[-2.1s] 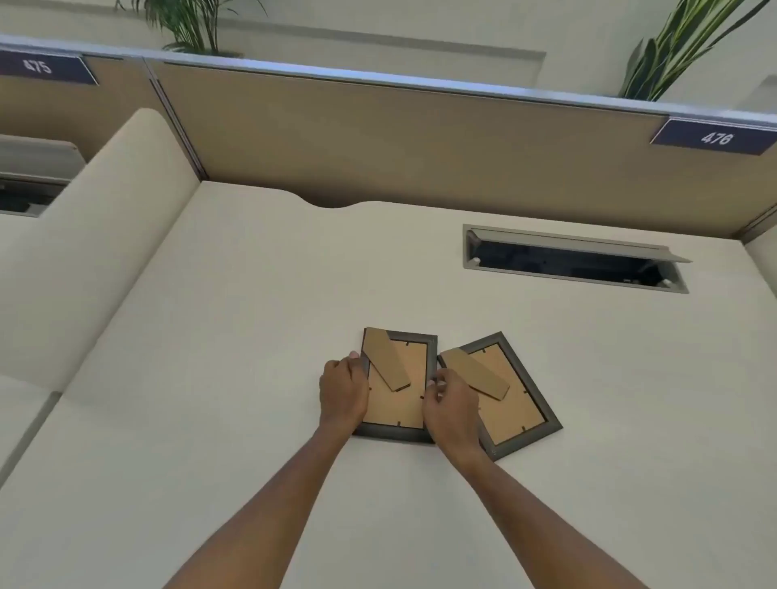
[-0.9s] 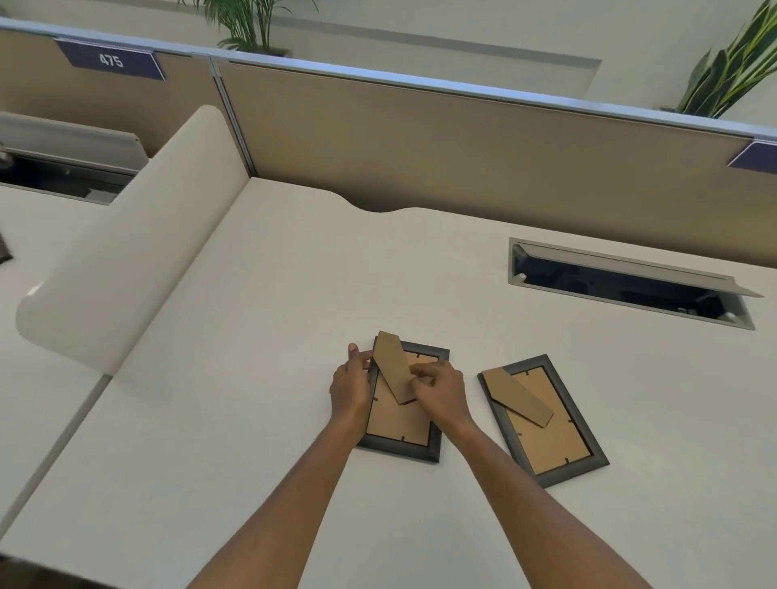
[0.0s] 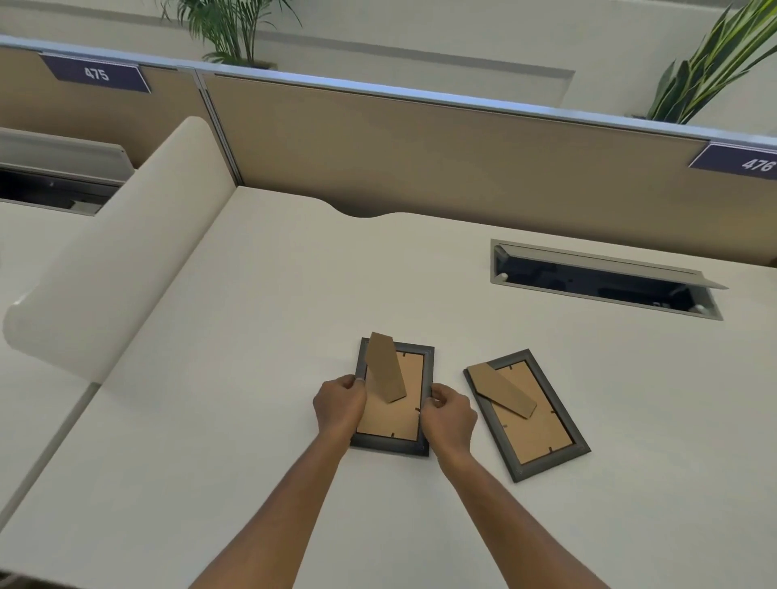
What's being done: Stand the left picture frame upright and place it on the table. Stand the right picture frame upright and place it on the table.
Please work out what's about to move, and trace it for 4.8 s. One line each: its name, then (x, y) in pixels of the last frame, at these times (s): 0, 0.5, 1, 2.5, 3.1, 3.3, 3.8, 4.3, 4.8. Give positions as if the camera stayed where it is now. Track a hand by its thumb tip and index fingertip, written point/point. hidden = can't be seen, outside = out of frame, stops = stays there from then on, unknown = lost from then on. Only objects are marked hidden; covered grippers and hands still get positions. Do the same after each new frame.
dark picture frame with teal donut print: (393, 397) (392, 368) (390, 338) (383, 338) stops
left hand: (356, 384)/(365, 399) (348, 360)/(351, 357) (339, 328)/(344, 342) (342, 363)/(352, 372) (474, 418)/(473, 400) (480, 416)/(494, 407) (480, 386)/(480, 378) (493, 368)/(495, 376) (480, 374)/(482, 375)
right hand: (435, 402)/(434, 384) (443, 379)/(432, 364) (428, 348)/(428, 334) (465, 367)/(459, 364) (564, 397)/(558, 393) (560, 409)/(553, 401) (550, 410)/(538, 402) (550, 416)/(533, 406) (560, 419)/(551, 410)

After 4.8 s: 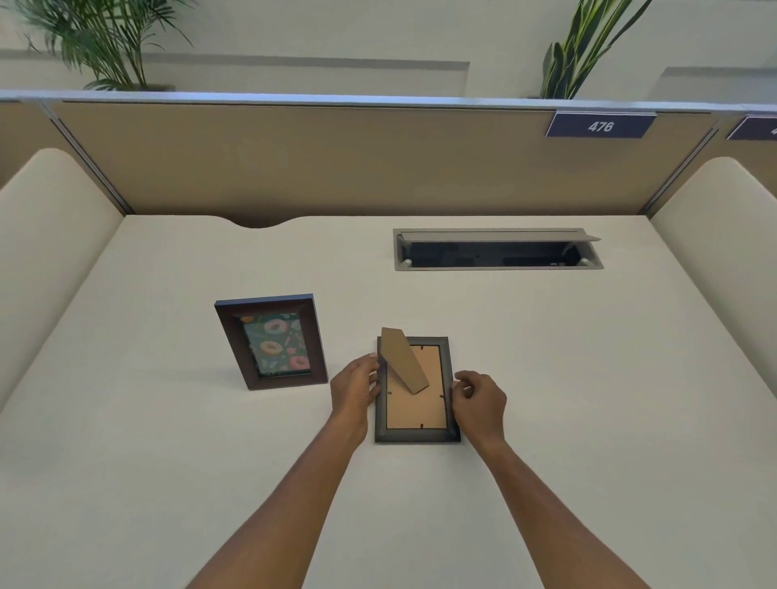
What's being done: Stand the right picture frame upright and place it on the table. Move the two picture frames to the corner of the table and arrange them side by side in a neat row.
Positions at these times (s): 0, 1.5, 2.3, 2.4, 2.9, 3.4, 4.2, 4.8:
dark picture frame with teal donut print: (276, 342) (276, 342) (276, 342) (276, 342) (276, 342) (276, 342) (275, 342) (230, 292)
dark picture frame with yellow emoji print: (415, 389) (408, 345) stops
left hand: (378, 359)/(381, 360) (370, 334)/(369, 364) (367, 335)/(392, 340) (366, 333)/(392, 339) (353, 330)/(382, 342) (299, 371)/(310, 376) (231, 364)/(236, 355) (188, 314)/(196, 312)
right hand: (461, 386)/(454, 379) (449, 346)/(446, 348) (448, 355)/(447, 343) (447, 354)/(448, 342) (449, 355)/(455, 347) (369, 382)/(365, 395) (320, 360)/(326, 348) (277, 304)/(281, 298)

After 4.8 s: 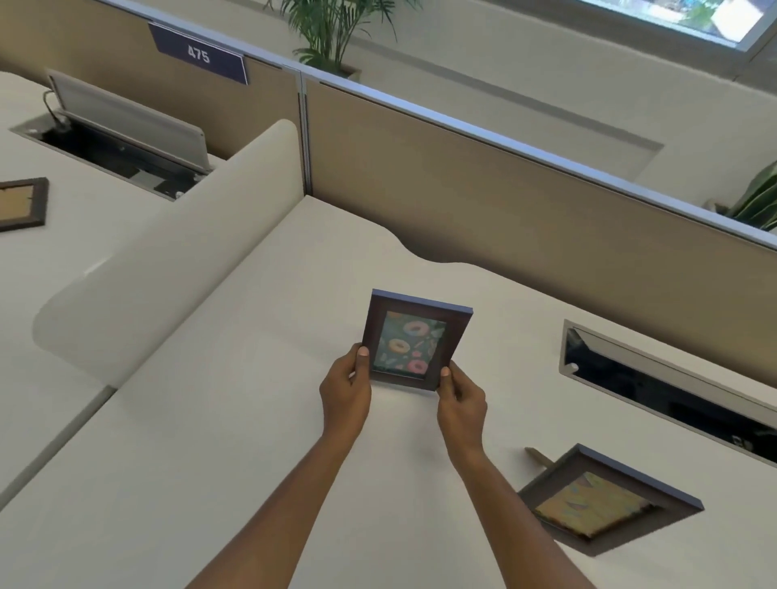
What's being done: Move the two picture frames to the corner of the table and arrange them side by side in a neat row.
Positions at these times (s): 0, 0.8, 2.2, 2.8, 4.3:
dark picture frame with teal donut print: (409, 342) (356, 252) (349, 269) stops
dark picture frame with yellow emoji print: (595, 503) (595, 503) (595, 503) (595, 503) (540, 403)
left hand: (362, 349)/(361, 341) (317, 263)/(321, 265) (324, 320)/(327, 323) (509, 491)/(503, 461) (484, 409)/(482, 402)
right hand: (444, 370)/(444, 360) (392, 271)/(381, 273) (404, 333)/(400, 331) (547, 537)/(536, 534) (563, 440)/(557, 419)

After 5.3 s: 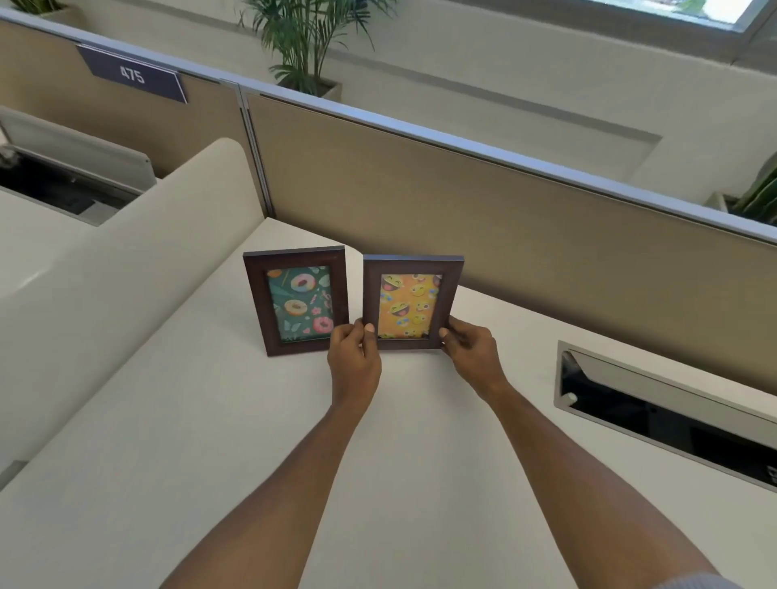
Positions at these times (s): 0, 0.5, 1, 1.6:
left hand: (366, 326)/(368, 327) (367, 337)/(359, 324) (389, 373)/(356, 349) (407, 372)/(357, 349)

